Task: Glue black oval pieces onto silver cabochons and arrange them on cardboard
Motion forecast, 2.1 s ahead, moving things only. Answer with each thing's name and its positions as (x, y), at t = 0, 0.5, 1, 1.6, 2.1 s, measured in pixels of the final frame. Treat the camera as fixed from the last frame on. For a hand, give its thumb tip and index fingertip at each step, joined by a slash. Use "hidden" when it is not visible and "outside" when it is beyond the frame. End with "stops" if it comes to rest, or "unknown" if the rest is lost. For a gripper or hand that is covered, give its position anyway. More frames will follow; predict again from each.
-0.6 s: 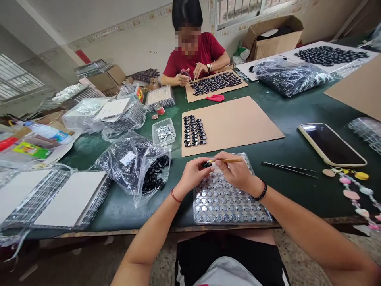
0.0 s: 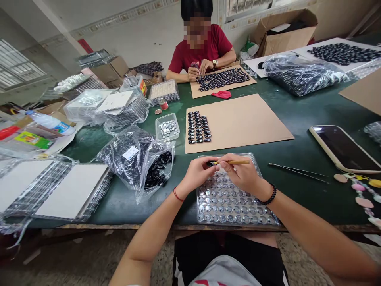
wooden pick-up stick: (233, 162) (229, 168) (227, 149) (229, 150) (231, 144)
black oval piece: (211, 164) (211, 165) (214, 164) (216, 163) (218, 158)
left hand: (221, 167)/(221, 161) (220, 168)/(221, 165) (223, 167)/(223, 160) (216, 162)/(221, 161) (210, 159)/(213, 151)
right hand: (223, 163)/(218, 165) (220, 166)/(220, 171) (219, 159)/(219, 158) (218, 162)/(218, 157) (221, 155)/(222, 153)

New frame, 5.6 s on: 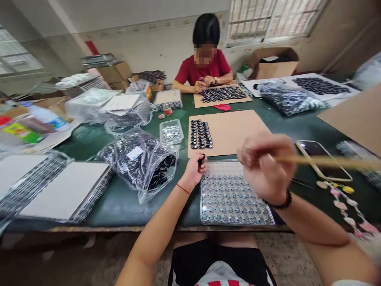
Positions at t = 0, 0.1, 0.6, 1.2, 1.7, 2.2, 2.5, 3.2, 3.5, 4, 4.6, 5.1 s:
wooden pick-up stick: (310, 160) (276, 142) (262, 158) (234, 158) (233, 158) (247, 153) (248, 152) (250, 154) (245, 160) (241, 162) (242, 151) (229, 154)
black oval piece: (201, 160) (205, 160) (210, 163) (213, 164) (214, 165) (210, 161) (214, 163) (208, 161) (215, 165) (218, 165) (217, 165) (214, 163)
left hand: (205, 156)/(203, 154) (207, 155)/(207, 153) (213, 153)/(217, 158) (220, 165)/(223, 162) (222, 163)/(220, 166) (220, 159)/(220, 158) (225, 163)/(225, 159) (219, 159)/(216, 161) (227, 168)/(223, 165) (227, 167)/(225, 162) (227, 168)/(225, 164) (222, 165)/(222, 161)
right hand: (253, 146)/(237, 149) (263, 145)/(246, 151) (253, 158)/(253, 165) (226, 160)/(225, 164) (228, 159)/(226, 163) (240, 152)/(235, 158) (242, 150)/(234, 159) (242, 152)/(234, 160) (236, 159)/(231, 164) (232, 161)/(229, 166) (237, 149)/(231, 160) (220, 164)/(222, 162)

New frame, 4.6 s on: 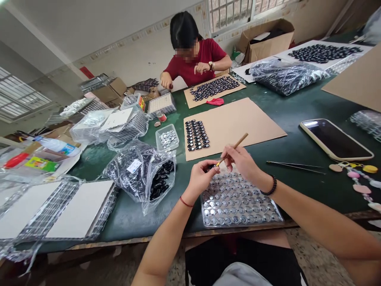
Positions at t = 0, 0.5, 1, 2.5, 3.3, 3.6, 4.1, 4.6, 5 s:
wooden pick-up stick: (232, 149) (222, 152) (227, 146) (200, 114) (207, 115) (224, 147) (249, 143) (243, 148) (235, 164)
black oval piece: (211, 167) (209, 165) (214, 158) hidden hidden hidden hidden hidden hidden
black oval piece: hidden hidden hidden (205, 166) hidden hidden hidden (209, 169) (212, 172)
silver cabochon: hidden hidden hidden hidden hidden hidden hidden (233, 163) (221, 171)
left hand: (221, 168)/(220, 164) (216, 165)/(217, 161) (216, 168)/(212, 157) (208, 164)/(213, 164) (202, 159)/(202, 162) (199, 154)/(199, 157) (208, 156)/(207, 159) (222, 167)/(217, 171) (219, 168)/(223, 172)
right hand: (226, 147)/(224, 160) (214, 165)/(217, 162) (216, 159)/(217, 154) (199, 120)/(200, 119) (204, 110)/(205, 120) (218, 150)/(217, 156) (243, 151)/(250, 156) (234, 150)/(238, 158) (224, 170)/(225, 172)

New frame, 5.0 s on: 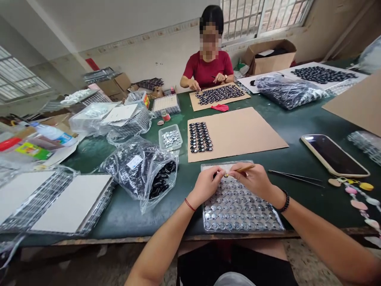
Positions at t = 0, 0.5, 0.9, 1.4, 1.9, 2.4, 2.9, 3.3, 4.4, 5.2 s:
wooden pick-up stick: (241, 169) (243, 173) (253, 169) (254, 161) (260, 156) (255, 165) (249, 173) (244, 176) (231, 163) (218, 142)
black oval piece: (215, 175) (216, 174) (212, 170) (215, 172) (215, 174) (216, 175) (222, 172) (221, 170) (223, 174) (217, 149)
silver cabochon: (226, 175) (224, 172) (227, 166) (224, 166) (229, 163) (225, 166) (226, 171) hidden hidden hidden
left hand: (224, 171)/(227, 177) (224, 171)/(226, 176) (220, 167)/(221, 172) (225, 169)/(226, 165) (194, 149)/(200, 152) (230, 176)/(225, 179) (230, 175)/(228, 168) (227, 173)/(229, 169) (226, 172)/(221, 173) (227, 177)/(227, 175)
right hand: (229, 174)/(230, 176) (231, 176)/(232, 174) (235, 169)/(235, 170) (240, 162)/(239, 164) (250, 154)/(246, 159) (245, 164)/(238, 168) (236, 172)/(233, 176) (232, 176)/(231, 178) (226, 179)/(224, 175) (219, 147)/(218, 148)

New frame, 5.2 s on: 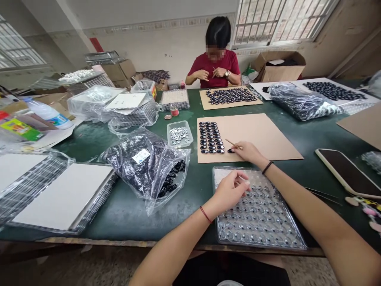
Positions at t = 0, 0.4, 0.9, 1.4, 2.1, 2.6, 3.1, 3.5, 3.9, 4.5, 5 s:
wooden pick-up stick: (232, 144) (231, 144) (231, 144) (230, 143) (254, 128) (315, 181) (289, 169) (265, 165) (266, 169) (265, 167) (270, 165)
left hand: (249, 183)/(248, 180) (249, 181)/(249, 181) (250, 184)/(252, 182) (251, 184)/(253, 182) (250, 182)/(251, 181) (253, 180)/(251, 179) (250, 175)/(250, 176) (249, 175)/(245, 186) (244, 170)/(241, 181) (241, 169)/(239, 177) (229, 160)/(229, 167)
right hand: (233, 149)/(231, 150) (233, 149)/(231, 150) (234, 148)/(232, 150) (233, 148)/(232, 149) (251, 133)/(248, 140) (310, 180)/(295, 182) (282, 172)/(275, 179) (257, 166)/(252, 173) (257, 169)/(250, 175) (255, 167)/(248, 170) (257, 163)/(252, 167)

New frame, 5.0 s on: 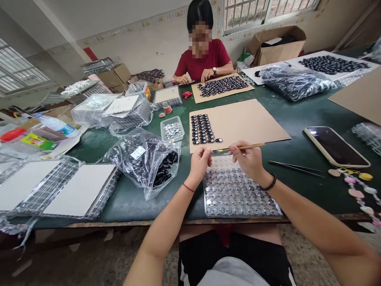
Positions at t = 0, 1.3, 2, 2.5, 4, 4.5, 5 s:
wooden pick-up stick: (243, 148) (246, 151) (239, 162) (240, 155) (237, 158) (241, 143) (232, 142)
handful of black oval pieces: hidden (172, 160) (174, 162) (197, 149) (215, 157) (220, 158) (216, 155)
left hand: (209, 148)/(211, 154) (170, 163)/(176, 161) (169, 157)/(174, 157) (200, 142)/(201, 140) (224, 157)/(225, 152) (227, 160)/(228, 155) (224, 156)/(224, 149)
right hand: (231, 147)/(230, 151) (235, 149)/(232, 155) (229, 160)/(229, 166) (229, 153)/(231, 160) (227, 156)/(225, 160) (237, 136)/(236, 151) (222, 153)/(223, 151)

